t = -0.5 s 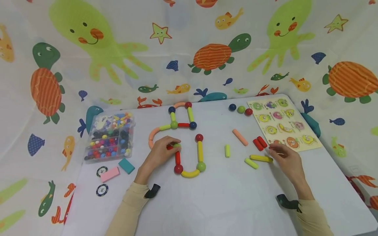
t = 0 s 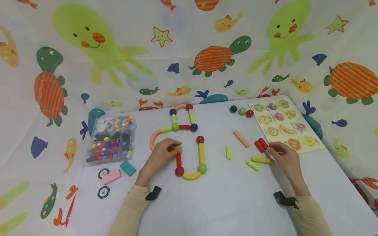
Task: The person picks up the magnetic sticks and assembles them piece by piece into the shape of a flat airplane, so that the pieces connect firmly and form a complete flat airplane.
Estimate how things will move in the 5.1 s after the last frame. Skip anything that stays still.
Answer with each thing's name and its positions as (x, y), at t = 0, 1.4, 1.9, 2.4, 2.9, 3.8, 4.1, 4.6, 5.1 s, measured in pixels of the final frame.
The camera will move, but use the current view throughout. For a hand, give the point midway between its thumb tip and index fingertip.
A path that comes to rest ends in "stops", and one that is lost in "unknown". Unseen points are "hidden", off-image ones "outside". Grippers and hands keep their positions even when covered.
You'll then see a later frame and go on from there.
short red magnetic stick: (263, 144) (254, 129) (203, 133) (188, 146) stops
right hand: (266, 146) (251, 132) (201, 136) (186, 148) (184, 151) (193, 140) (193, 143) (192, 145) (193, 147)

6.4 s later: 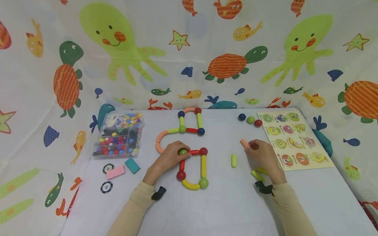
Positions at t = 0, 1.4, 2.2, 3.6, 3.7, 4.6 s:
long peach magnetic stick: (247, 146) (213, 136) stops
long yellow magnetic stick: (262, 170) (262, 170) (262, 170) (269, 172) (270, 171) (239, 145)
right hand: (244, 147) (210, 136) (214, 134) (266, 174) (266, 173) (235, 147)

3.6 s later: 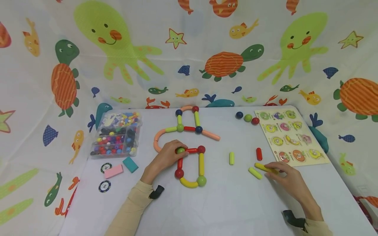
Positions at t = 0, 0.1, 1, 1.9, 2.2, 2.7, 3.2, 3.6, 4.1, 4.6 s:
long yellow magnetic stick: (266, 168) (266, 168) (236, 143) (214, 147) stops
right hand: (263, 171) (263, 170) (233, 145) (211, 148) (211, 148) (211, 146) (231, 129) (257, 110) (254, 116) (252, 120)

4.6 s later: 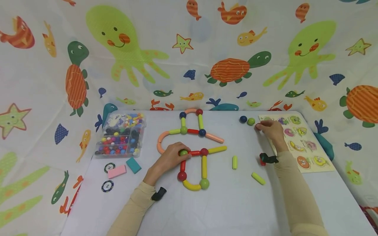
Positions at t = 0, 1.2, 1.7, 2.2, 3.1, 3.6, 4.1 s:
red magnetic ball: (258, 127) (227, 142) stops
left hand: (187, 155) (187, 155) (202, 144) (216, 138) (219, 143) (217, 150) (215, 147)
right hand: (256, 124) (224, 141) stops

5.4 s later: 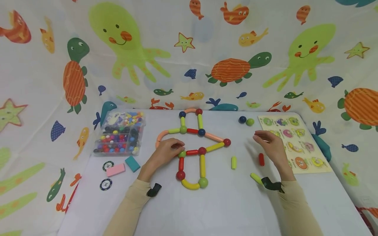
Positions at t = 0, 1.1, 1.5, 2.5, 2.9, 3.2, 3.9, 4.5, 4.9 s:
short red magnetic stick: (262, 159) (261, 159) (260, 156) (237, 137) stops
right hand: (253, 135) (259, 164) (257, 160) (234, 138) (232, 141) (232, 141) (232, 139) (239, 136) (248, 148)

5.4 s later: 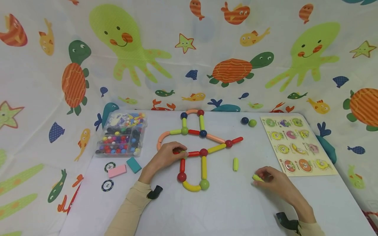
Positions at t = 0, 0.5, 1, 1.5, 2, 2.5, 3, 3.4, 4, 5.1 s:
short lime green magnetic stick: (259, 179) (259, 168) (246, 147) (237, 149) stops
green magnetic ball: (252, 123) (252, 123) (252, 123) (252, 123) (252, 123) (252, 123) (252, 123) (252, 123) (253, 123) (246, 137)
right hand: (252, 179) (252, 169) (241, 147) (233, 150) (233, 150) (249, 132) (256, 118) (252, 121) (253, 122) (244, 137)

